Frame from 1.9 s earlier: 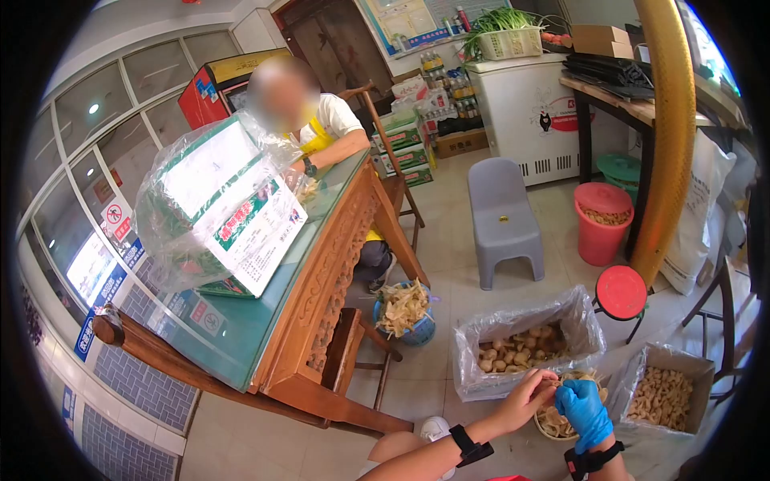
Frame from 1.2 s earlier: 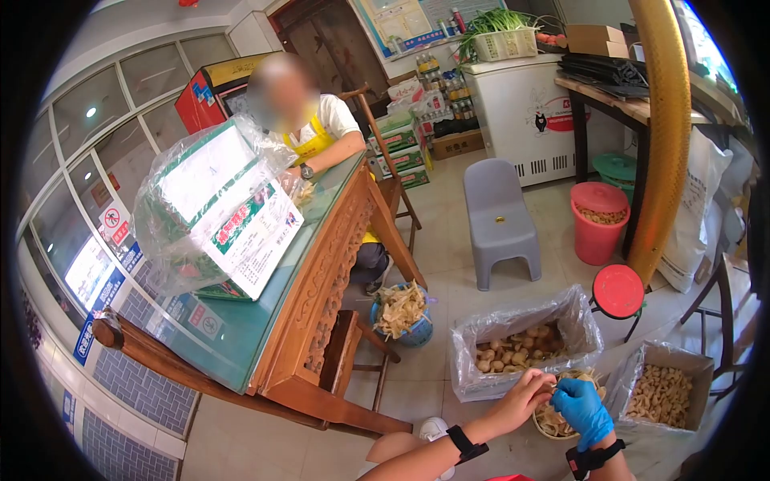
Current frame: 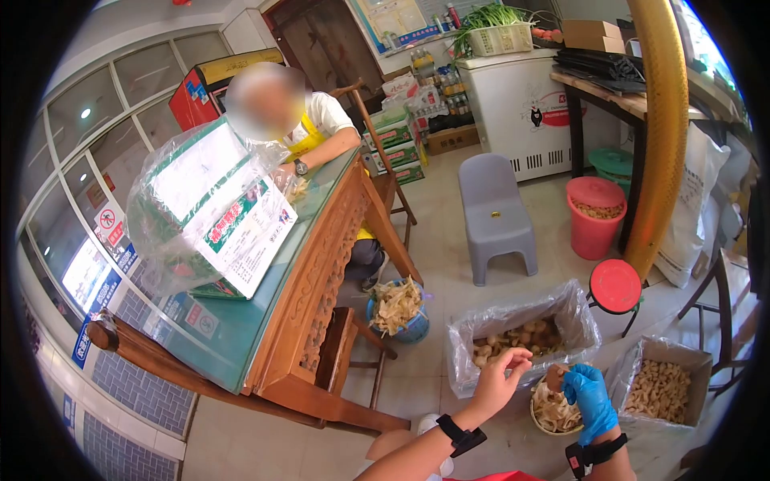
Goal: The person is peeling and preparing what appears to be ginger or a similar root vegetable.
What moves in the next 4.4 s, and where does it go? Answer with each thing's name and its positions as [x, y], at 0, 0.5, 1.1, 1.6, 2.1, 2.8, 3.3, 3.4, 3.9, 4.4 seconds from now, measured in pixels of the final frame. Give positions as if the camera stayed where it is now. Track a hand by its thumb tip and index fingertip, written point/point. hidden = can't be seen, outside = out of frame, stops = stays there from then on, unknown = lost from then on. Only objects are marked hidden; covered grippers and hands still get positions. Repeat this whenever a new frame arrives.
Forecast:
garlic bulb: [556, 378] [547, 384] [541, 377] [540, 372] [540, 374] [541, 377] [541, 377] [542, 371] [525, 350] [491, 333]
strip of garlic skin: hidden hidden hidden hidden hidden hidden hidden hidden [544, 369] [602, 359]
left hand: [528, 365]/[528, 357] [546, 383]/[552, 378] [539, 364]/[546, 365] [536, 358]/[541, 356] [540, 366]/[544, 364] [535, 360]/[537, 349] [537, 366]/[547, 371] [532, 364]/[538, 364] [528, 351]/[526, 345] [489, 332]/[490, 328]
right hand: [568, 376]/[565, 384] [554, 384]/[552, 392] [547, 381]/[544, 389] [545, 381]/[542, 390] [545, 377]/[536, 389] [552, 380]/[547, 390] [550, 375]/[547, 387] [548, 378]/[547, 391] [553, 376]/[548, 390] [608, 358]/[599, 366]

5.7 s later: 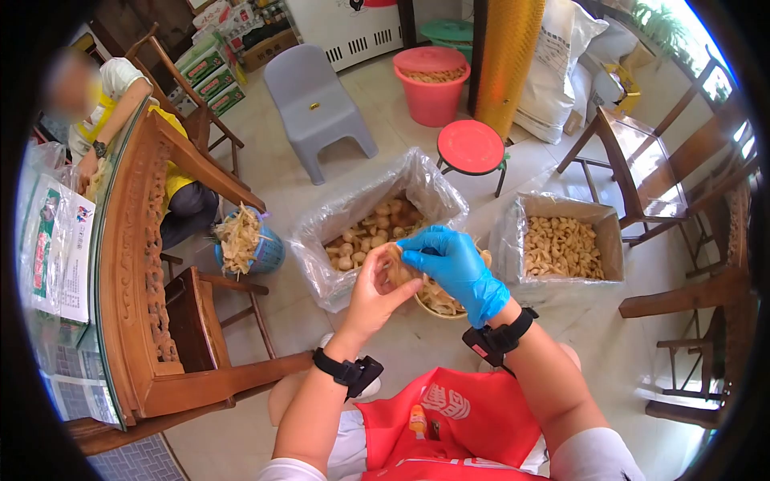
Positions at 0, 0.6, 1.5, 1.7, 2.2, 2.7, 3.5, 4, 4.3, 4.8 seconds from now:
garlic bulb: [398, 269] [398, 268] [408, 294] [415, 296] [413, 286] [406, 275] [406, 285] [408, 283] [409, 281] [398, 269]
left hand: [417, 282]/[399, 246] [413, 282]/[400, 251] [425, 303]/[423, 276] [427, 308]/[427, 280] [408, 287]/[426, 274] [391, 276]/[416, 259] [419, 288]/[423, 270] [393, 281]/[420, 271] [373, 279]/[418, 266] [398, 267]/[407, 257]
right hand: [409, 259]/[404, 243] [412, 257]/[408, 254] [425, 282]/[432, 292] [426, 285]/[432, 296] [431, 269]/[433, 283] [436, 255]/[434, 270] [425, 272]/[430, 288] [427, 263]/[416, 276] [451, 250]/[439, 262] [443, 244]/[438, 259]

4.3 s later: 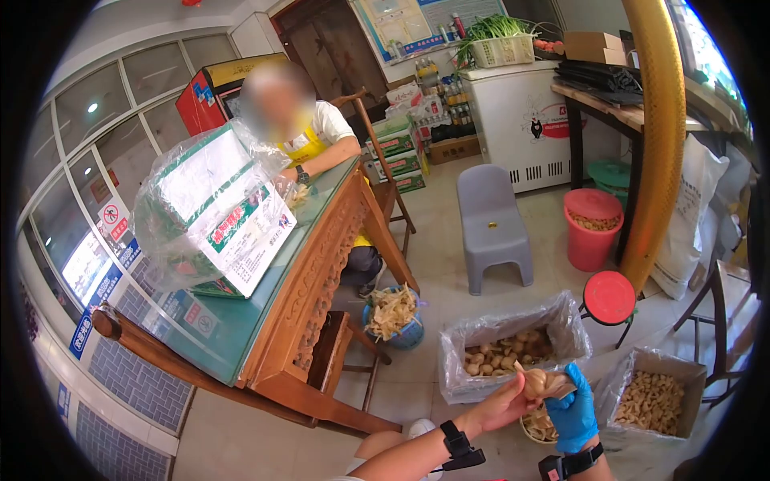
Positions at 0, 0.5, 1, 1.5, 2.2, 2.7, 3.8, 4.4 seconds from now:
garlic bulb: [537, 384] [527, 377] [528, 382] [526, 374] [533, 373] [531, 379] [524, 377] [522, 379]
left hand: [515, 374]/[545, 376] [529, 374]/[535, 371] [538, 397]/[533, 365] [535, 382]/[533, 362] [540, 384]/[540, 365] [535, 384]/[537, 373] [534, 386]/[527, 366] [532, 392]/[527, 368]
right hand: [571, 369]/[561, 375] [567, 365]/[560, 375] [544, 380]/[541, 382] [543, 385]/[547, 389] [552, 379]/[558, 376] [532, 401]/[546, 378] [566, 388]/[575, 388] [570, 385]/[577, 379]

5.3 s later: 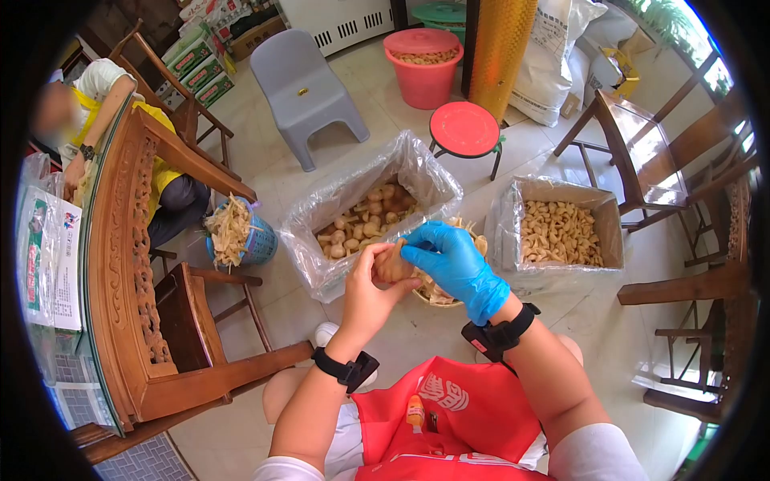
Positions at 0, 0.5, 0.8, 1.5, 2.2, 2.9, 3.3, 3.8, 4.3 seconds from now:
garlic bulb: [392, 265] [395, 255] [393, 253] [376, 246] [394, 251] [399, 260] [398, 256] [382, 255] [378, 256]
left hand: [417, 281]/[391, 249] [404, 262]/[395, 236] [391, 257]/[392, 233] [365, 248]/[374, 231] [397, 261]/[387, 232] [402, 266]/[399, 246] [390, 261]/[395, 241] [369, 251]/[388, 234] [366, 251]/[382, 233]
right hand: [408, 258]/[405, 243] [413, 239]/[411, 238] [424, 233]/[414, 235] [453, 235]/[457, 233] [408, 256]/[406, 231] [406, 275]/[405, 248] [406, 265]/[403, 246] [421, 235]/[405, 231] [408, 247]/[403, 230]

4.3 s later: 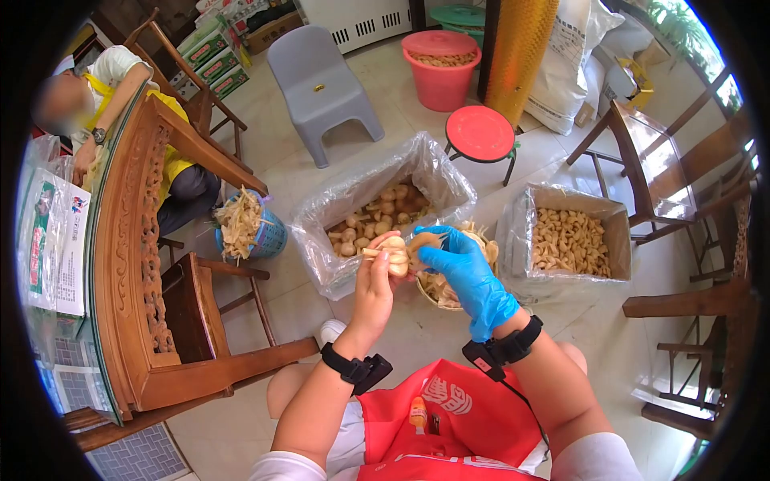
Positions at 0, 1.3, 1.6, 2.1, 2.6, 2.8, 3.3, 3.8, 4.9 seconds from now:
garlic bulb: [392, 256] [386, 266] [377, 265] [360, 246] [405, 261] [407, 262] [403, 266] [407, 268] [410, 266]
garlic clove: hidden [406, 248] [388, 239] [370, 228] [424, 246] [428, 246] [425, 246] [428, 246] hidden
left hand: [381, 251]/[398, 233] [406, 262]/[398, 246] [386, 255]/[383, 243] [373, 242]/[372, 234] [419, 259]/[414, 245] [425, 261]/[420, 250] [426, 262]/[423, 249] [428, 262]/[425, 251] [432, 269]/[417, 255]
right hand: [423, 248]/[418, 231] [419, 262]/[423, 251] [407, 262]/[409, 245] [452, 242]/[458, 214] [486, 225]/[487, 215] [431, 254]/[437, 245] [437, 241]/[434, 250] [439, 247]/[439, 253] [493, 223]/[492, 218]

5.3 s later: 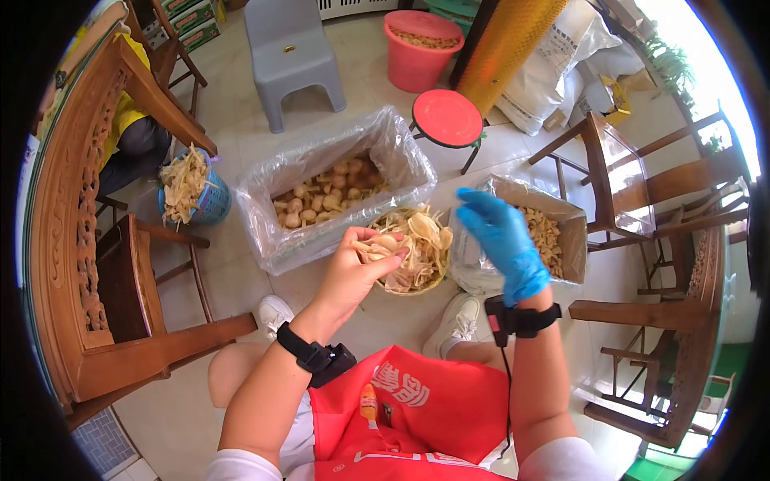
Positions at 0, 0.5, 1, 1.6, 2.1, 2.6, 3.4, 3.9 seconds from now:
garlic bulb: [379, 247] [384, 245] [377, 233] [373, 235] [392, 239] [388, 246] [383, 227] [384, 231]
garlic clove: hidden hidden hidden hidden hidden hidden [412, 230] [502, 190]
left hand: [395, 257]/[383, 237] [402, 255]/[390, 237] [389, 235]/[389, 223] [380, 238]/[374, 225] [408, 249]/[395, 231] [402, 252]/[391, 236] [393, 234]/[384, 220] [392, 235]/[386, 219]
right hand: [459, 217]/[461, 197] [405, 244]/[401, 235] [403, 233]/[401, 221] [534, 206]/[545, 197] [417, 230]/[415, 225] [413, 242]/[413, 234] [426, 220]/[419, 224] [519, 183]/[510, 185]

